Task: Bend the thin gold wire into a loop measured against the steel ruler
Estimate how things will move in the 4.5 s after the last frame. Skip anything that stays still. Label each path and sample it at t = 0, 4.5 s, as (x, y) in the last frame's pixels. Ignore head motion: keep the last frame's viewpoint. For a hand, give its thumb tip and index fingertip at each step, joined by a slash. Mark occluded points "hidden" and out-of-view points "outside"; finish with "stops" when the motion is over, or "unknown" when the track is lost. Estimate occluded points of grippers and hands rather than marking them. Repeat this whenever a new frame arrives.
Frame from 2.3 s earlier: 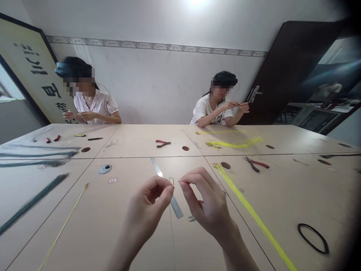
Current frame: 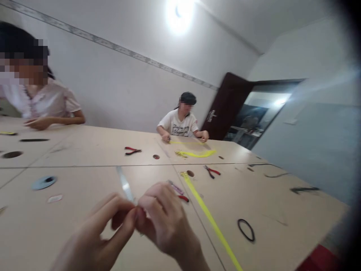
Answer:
steel ruler: (127, 190) (243, 235)
left hand: (133, 211)/(129, 221) (107, 205)/(102, 218)
right hand: (138, 206)/(137, 211) (198, 251)/(182, 228)

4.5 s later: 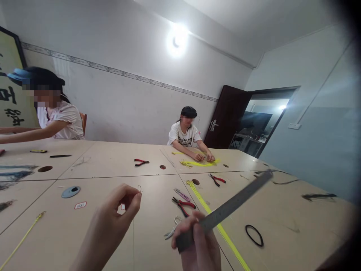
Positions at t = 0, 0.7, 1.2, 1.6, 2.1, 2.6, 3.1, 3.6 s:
steel ruler: (227, 210) (206, 181) (210, 179) (214, 181) (185, 191) (180, 190) stops
thin gold wire hook: (140, 190) (147, 194) stops
left hand: (139, 194)/(135, 204) (142, 196)/(141, 211) unknown
right hand: (199, 223)/(189, 214) (177, 191)/(177, 189) (177, 186)/(172, 189) (184, 188)/(178, 192) (174, 193)/(171, 193) (171, 197)/(168, 191) (167, 196)/(166, 197) (167, 195)/(165, 196)

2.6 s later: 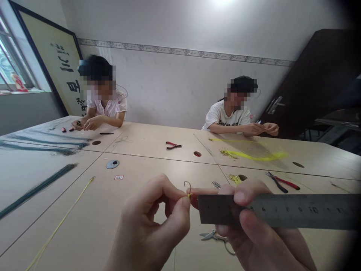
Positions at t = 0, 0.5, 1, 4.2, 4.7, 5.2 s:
steel ruler: (288, 211) (293, 211) (298, 209) (320, 92) (281, 147) (288, 137)
thin gold wire hook: (189, 189) (193, 189) (191, 188) hidden (197, 191) (195, 191)
left hand: (177, 198)/(180, 218) (180, 199)/(181, 221) (180, 197)/(185, 222) (188, 202)/(192, 219) (190, 196)/(195, 213) (188, 197)/(190, 220)
right hand: (261, 221)/(236, 198) (240, 212)/(238, 213) (240, 210)/(239, 213) (199, 196)/(197, 200) (199, 195)/(200, 206) (200, 195)/(199, 207)

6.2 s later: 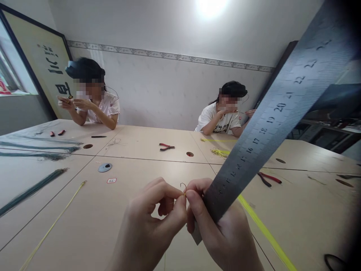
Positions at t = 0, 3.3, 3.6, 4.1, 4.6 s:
steel ruler: (265, 129) (241, 97) (242, 101) (235, 113) (225, 104)
thin gold wire hook: (184, 188) (188, 190) (190, 190) (189, 190) (184, 199)
left hand: (179, 195)/(183, 214) (181, 198)/(179, 217) (184, 195)/(182, 213) (182, 195)/(181, 214) (184, 204)/(178, 229)
right hand: (188, 190)/(187, 200) (187, 197)/(185, 210) (191, 192)/(186, 202) (190, 192)/(187, 204) (187, 202)/(183, 213)

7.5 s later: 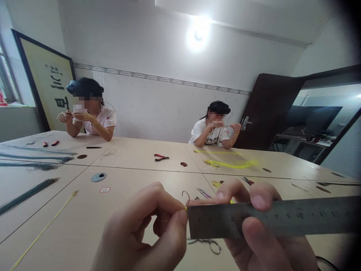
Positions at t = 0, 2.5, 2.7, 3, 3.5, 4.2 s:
steel ruler: (282, 218) (306, 218) (317, 205) (208, 197) (179, 194) (194, 189)
thin gold wire hook: hidden hidden hidden hidden (155, 229) (141, 207)
right hand: (246, 210)/(257, 209) (259, 225)/(261, 220) (288, 194)/(256, 192) unknown

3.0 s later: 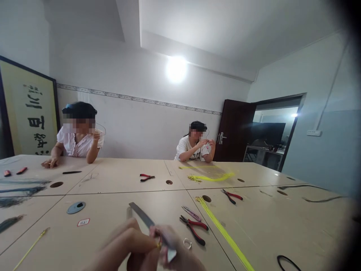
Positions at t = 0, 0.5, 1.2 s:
steel ruler: (185, 213) (164, 216) (177, 208)
thin gold wire hook: hidden (140, 257) (125, 235)

